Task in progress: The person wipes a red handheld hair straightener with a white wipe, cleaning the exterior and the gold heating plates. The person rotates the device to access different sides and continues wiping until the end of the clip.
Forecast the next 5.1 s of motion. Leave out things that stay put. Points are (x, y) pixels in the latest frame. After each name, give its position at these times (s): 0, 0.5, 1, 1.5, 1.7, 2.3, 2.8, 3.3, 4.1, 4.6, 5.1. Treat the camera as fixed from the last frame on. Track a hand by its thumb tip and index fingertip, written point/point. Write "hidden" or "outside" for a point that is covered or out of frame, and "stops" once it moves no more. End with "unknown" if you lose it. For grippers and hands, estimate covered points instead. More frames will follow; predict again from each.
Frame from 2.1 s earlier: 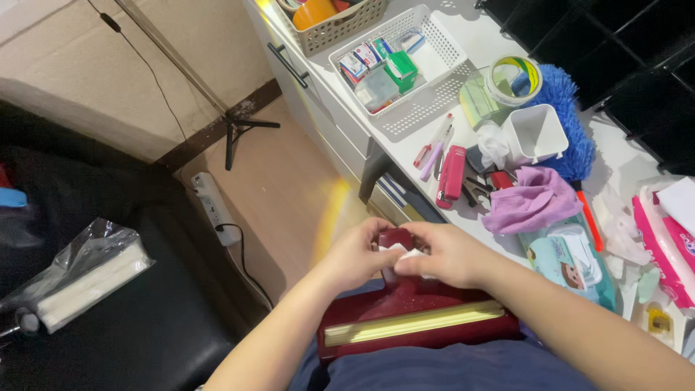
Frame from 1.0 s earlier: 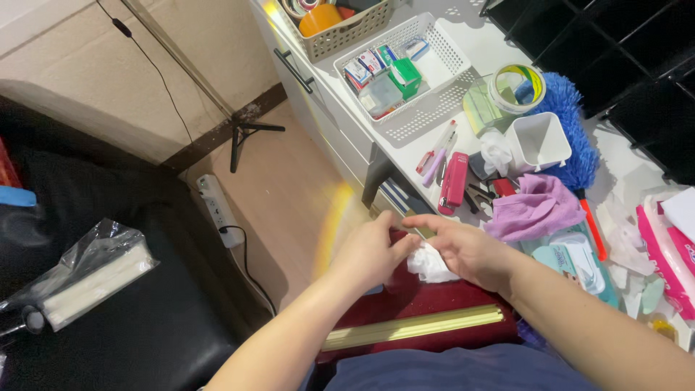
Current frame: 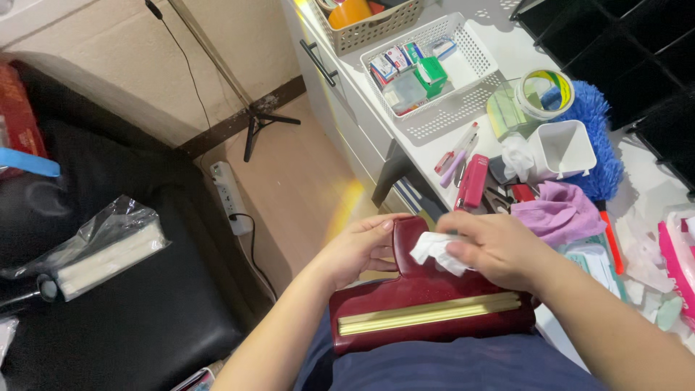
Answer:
dark red handheld device with gold strip: (427, 295) (431, 301) (432, 306) (431, 299) (428, 290) (406, 217) (451, 239) (437, 243) (433, 239) (431, 236) (428, 242)
white wipe: (438, 251) (422, 271) (431, 256) (429, 241) (463, 217) (477, 243) (415, 255) (420, 215) (419, 263) (410, 282) (430, 257)
left hand: (397, 228)/(414, 221) (403, 231)/(416, 226) (403, 237)/(415, 231) (408, 233)/(416, 229) (402, 237)/(408, 231) (387, 231)/(396, 197) (437, 242)/(442, 220) (422, 261)/(423, 248) (360, 230)/(428, 237) (350, 233)/(415, 228) (353, 236)/(413, 227)
right hand: (451, 251)/(434, 237) (413, 266)/(413, 222) (424, 248)/(412, 235) (418, 222)/(421, 235) (468, 187)/(465, 190) (487, 205)/(494, 196) (399, 229)/(390, 204) (417, 175)/(424, 163) (429, 267)/(417, 255) (417, 289)/(405, 277) (427, 251)/(427, 250)

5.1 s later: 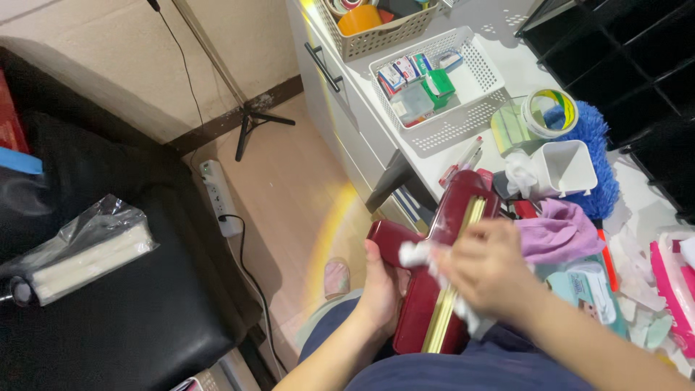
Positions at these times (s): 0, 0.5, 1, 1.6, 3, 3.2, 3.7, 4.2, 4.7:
dark red handheld device with gold strip: (440, 261) (442, 260) (439, 240) (454, 234) (480, 250) (481, 250) (490, 254) (495, 257) (498, 260)
white wipe: (443, 277) (465, 244) (487, 338) outside (515, 317) (510, 318) (518, 299) (543, 281) (563, 271)
small bottle of yellow liquid: hidden hidden outside (673, 367) (532, 261) (529, 274) (544, 259) (578, 239) (593, 231)
left hand: (364, 251)/(424, 244) (367, 251)/(429, 242) (361, 232)/(419, 232) (377, 223)/(435, 226) (408, 212)/(472, 217) (406, 212)/(478, 216) (411, 217)/(483, 224) (415, 221)/(486, 229) (417, 223)/(489, 231)
right hand: (441, 270)/(440, 269) (463, 235)/(458, 227) (498, 334)/(488, 338) (674, 381)/outside (525, 289)/(559, 253) (524, 305)/(557, 268) (538, 293)/(575, 263) (565, 268)/(603, 240) (584, 260)/(637, 235)

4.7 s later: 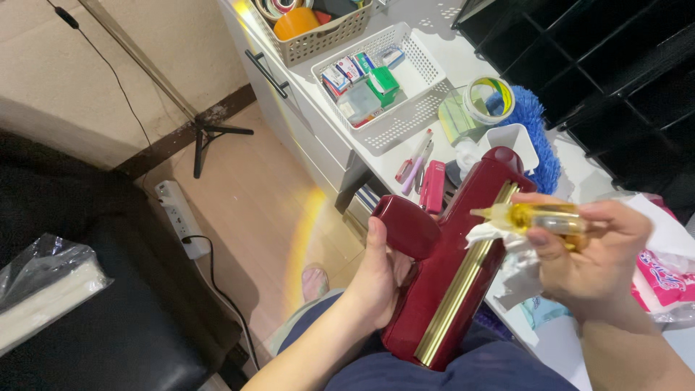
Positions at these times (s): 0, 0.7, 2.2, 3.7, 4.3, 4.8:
dark red handheld device with gold strip: (453, 255) (456, 248) (428, 241) (434, 252) (440, 262) (445, 259)
white wipe: (513, 258) (595, 324) (476, 236) (455, 282) (465, 275) (474, 238)
small bottle of yellow liquid: (532, 218) (637, 267) (603, 315) stops
left hand: (371, 228)/(443, 227) (368, 219)/(446, 222) (341, 233)/(405, 223) (350, 246)/(413, 232) (390, 246)/(425, 240) (389, 243)/(434, 234)
right hand: (530, 245)/(572, 216) (645, 290)/(663, 275) (487, 271)/(495, 273) (444, 268)/(429, 256) (461, 303)/(441, 250) (468, 256)/(458, 221)

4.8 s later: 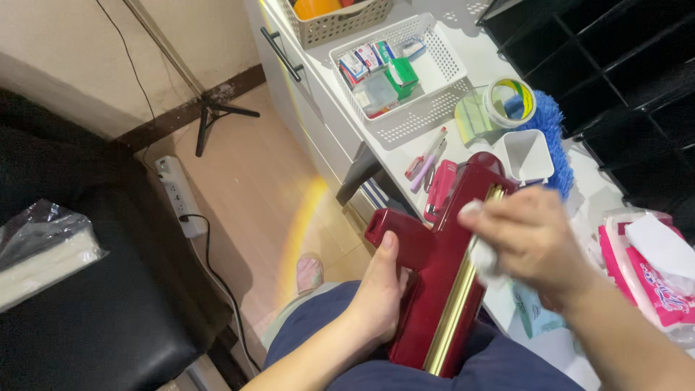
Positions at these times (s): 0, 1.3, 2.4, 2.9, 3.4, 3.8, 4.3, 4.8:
white wipe: (480, 244) (463, 323) (464, 329) (458, 345) (457, 312) (448, 304) (406, 325) (459, 301)
left hand: (391, 241)/(438, 236) (382, 244)/(432, 242) (378, 238)/(443, 243) (382, 241)/(443, 240) (370, 236)/(443, 236) (364, 219)/(434, 230) (374, 206)/(440, 225) (372, 216)/(441, 224)
right hand: (472, 263)/(465, 225) (455, 303)/(436, 288) (457, 310)/(437, 295) (458, 345)/(433, 325) (443, 297)/(430, 284) (429, 287)/(414, 277) (420, 348)/(393, 337) (447, 296)/(430, 273)

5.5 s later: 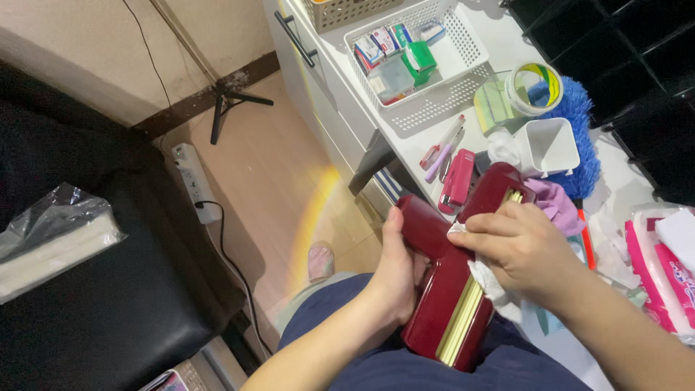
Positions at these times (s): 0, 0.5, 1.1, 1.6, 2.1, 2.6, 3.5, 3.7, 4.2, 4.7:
dark red handheld device with gold strip: (460, 265) (467, 261) (465, 267) (468, 270) (474, 286) (456, 284) (465, 280) (466, 281) (439, 234) (436, 238)
white wipe: (478, 266) (467, 306) (475, 294) (484, 302) (450, 234) (442, 265) (466, 255) (474, 260) (516, 271) (473, 242)
left hand: (394, 215)/(458, 223) (395, 214)/(463, 221) (386, 218)/(459, 230) (386, 223)/(462, 230) (470, 261)/(464, 221) (445, 301)/(454, 229) (459, 253)/(465, 218) (452, 251)/(460, 224) (405, 232)/(417, 221) (398, 239)/(398, 211)
right hand: (474, 247)/(453, 243) (447, 285)/(436, 277) (443, 269)/(435, 266) (451, 274)/(439, 272) (444, 239)/(426, 227) (453, 280)/(445, 273) (462, 227)/(450, 218) (465, 225)/(452, 217) (537, 242)/(534, 225) (481, 260)/(471, 247)

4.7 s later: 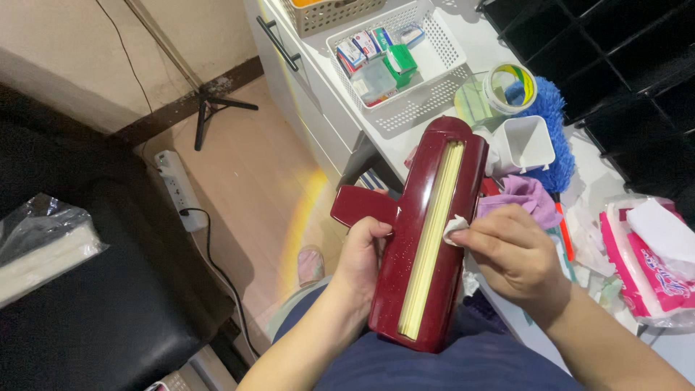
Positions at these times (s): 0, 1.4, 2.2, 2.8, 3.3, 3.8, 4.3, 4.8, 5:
dark red handheld device with gold strip: (424, 232) (418, 250) (402, 246) (397, 235) (400, 240) (393, 232) (377, 206) (382, 210) (377, 206)
white wipe: (458, 234) (460, 251) (437, 226) (405, 316) (431, 236) (413, 291) (415, 266) (416, 266) (398, 289)
left hand: (387, 234)/(386, 207) (384, 258)/(385, 228) (381, 239)/(394, 243) (367, 230)/(383, 229) (373, 228)/(391, 227) (366, 224)/(385, 227) (348, 212)/(357, 211) (350, 214)/(351, 198) (343, 214)/(339, 190)
right hand: (466, 251)/(457, 238) (462, 251)/(447, 236) (441, 246)/(432, 239) (432, 344)/(404, 333) (431, 255)/(423, 250) (430, 345)/(405, 305) (414, 301)/(412, 274) (422, 330)/(409, 263) (419, 310)/(389, 306)

